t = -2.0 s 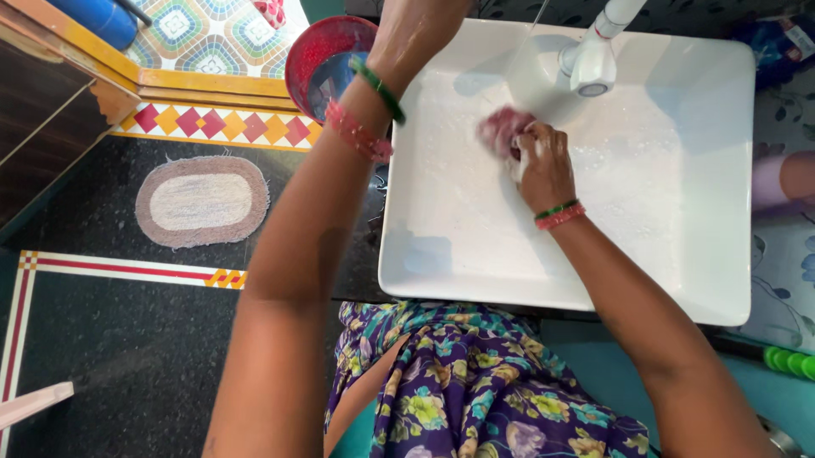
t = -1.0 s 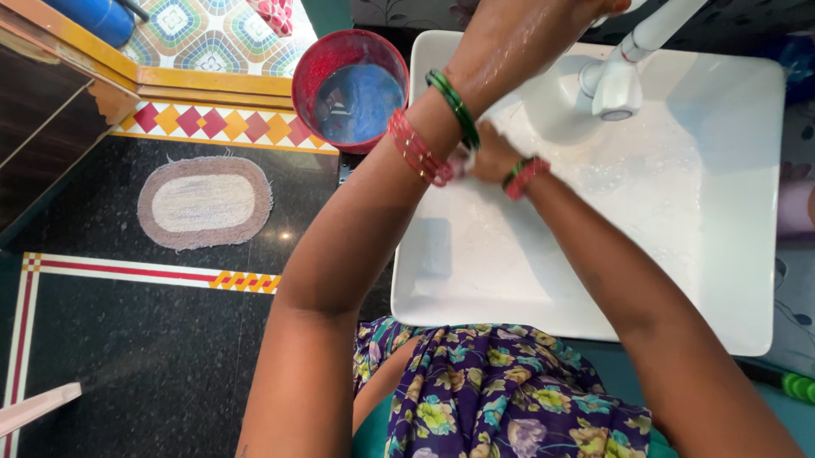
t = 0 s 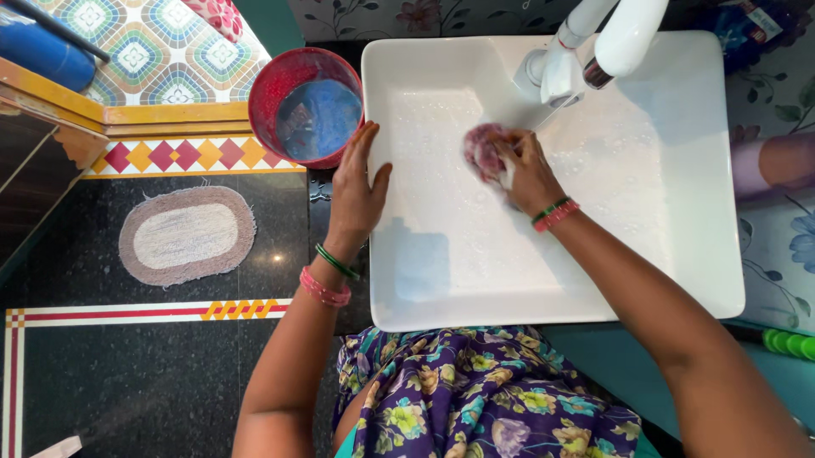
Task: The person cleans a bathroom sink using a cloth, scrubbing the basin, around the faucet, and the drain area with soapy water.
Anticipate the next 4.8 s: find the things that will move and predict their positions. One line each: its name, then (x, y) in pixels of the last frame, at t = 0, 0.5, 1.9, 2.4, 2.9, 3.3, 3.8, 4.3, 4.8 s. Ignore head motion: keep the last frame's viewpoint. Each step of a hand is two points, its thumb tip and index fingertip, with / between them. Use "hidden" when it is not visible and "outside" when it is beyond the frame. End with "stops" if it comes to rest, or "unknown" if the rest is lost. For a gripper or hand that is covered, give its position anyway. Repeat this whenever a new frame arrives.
pink cleaning cloth: (485, 151) (416, 123) (563, 277) (597, 249) (637, 236) (624, 146) (653, 191) (652, 108) (582, 137)
right hand: (500, 180)/(494, 141) (447, 142)/(410, 110) (568, 295)/(553, 269) (618, 266)/(606, 243) (653, 238)/(658, 222) (643, 149)/(639, 126) (639, 211)/(664, 191) (647, 133)/(663, 110) (593, 161)/(588, 124)

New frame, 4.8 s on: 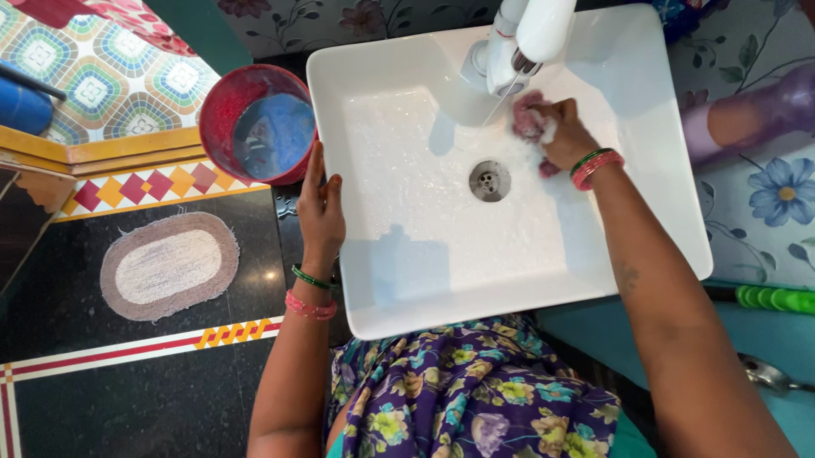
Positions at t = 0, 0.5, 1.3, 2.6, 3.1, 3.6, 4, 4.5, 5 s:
pink cleaning cloth: (531, 121) (545, 144) (486, 185) (418, 136) (428, 132) (460, 161) stops
right hand: (545, 143)/(535, 107) (550, 144)/(537, 119) (491, 175)/(478, 142) (426, 156)/(404, 141) (435, 141)/(430, 133) (495, 153)/(471, 141) (476, 131)/(475, 143) (463, 126)/(463, 131) (494, 73)/(465, 90)

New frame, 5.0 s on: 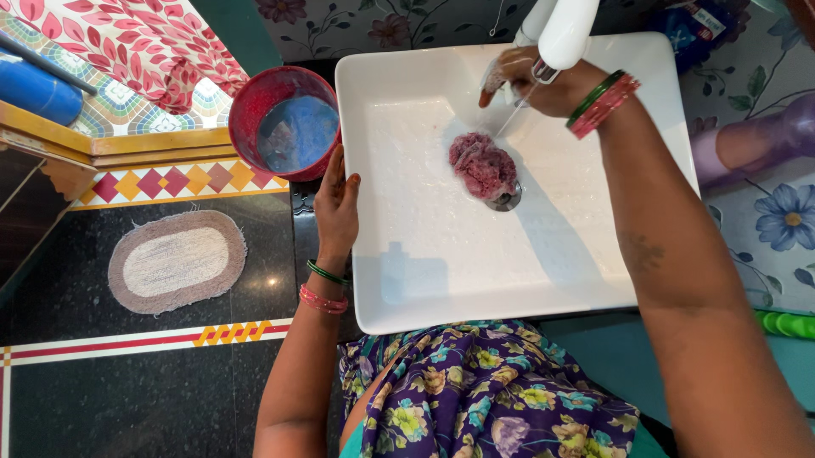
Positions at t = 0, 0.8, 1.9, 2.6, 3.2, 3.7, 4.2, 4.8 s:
pink cleaning cloth: (483, 167) (455, 144) (390, 138) (467, 206) (471, 176) (383, 147) (457, 148) (498, 154)
right hand: (522, 82)/(493, 96) (462, 161)/(449, 134) (396, 134)/(375, 130) (459, 179)/(449, 177) (470, 212)/(465, 167) (400, 163)/(378, 127) (452, 169)/(464, 146) (498, 170)/(501, 144)

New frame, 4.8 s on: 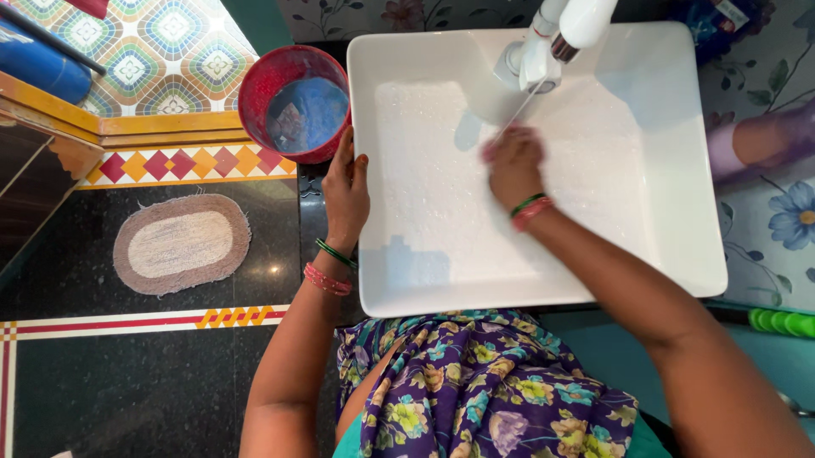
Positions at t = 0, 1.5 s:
pink cleaning cloth: (508, 144) (563, 247)
white swivel faucet spout: (586, 19) (602, 28)
left hand: (362, 156)/(346, 128) (583, 19)/outside
right hand: (507, 161)/(512, 134) (563, 229)/(550, 240)

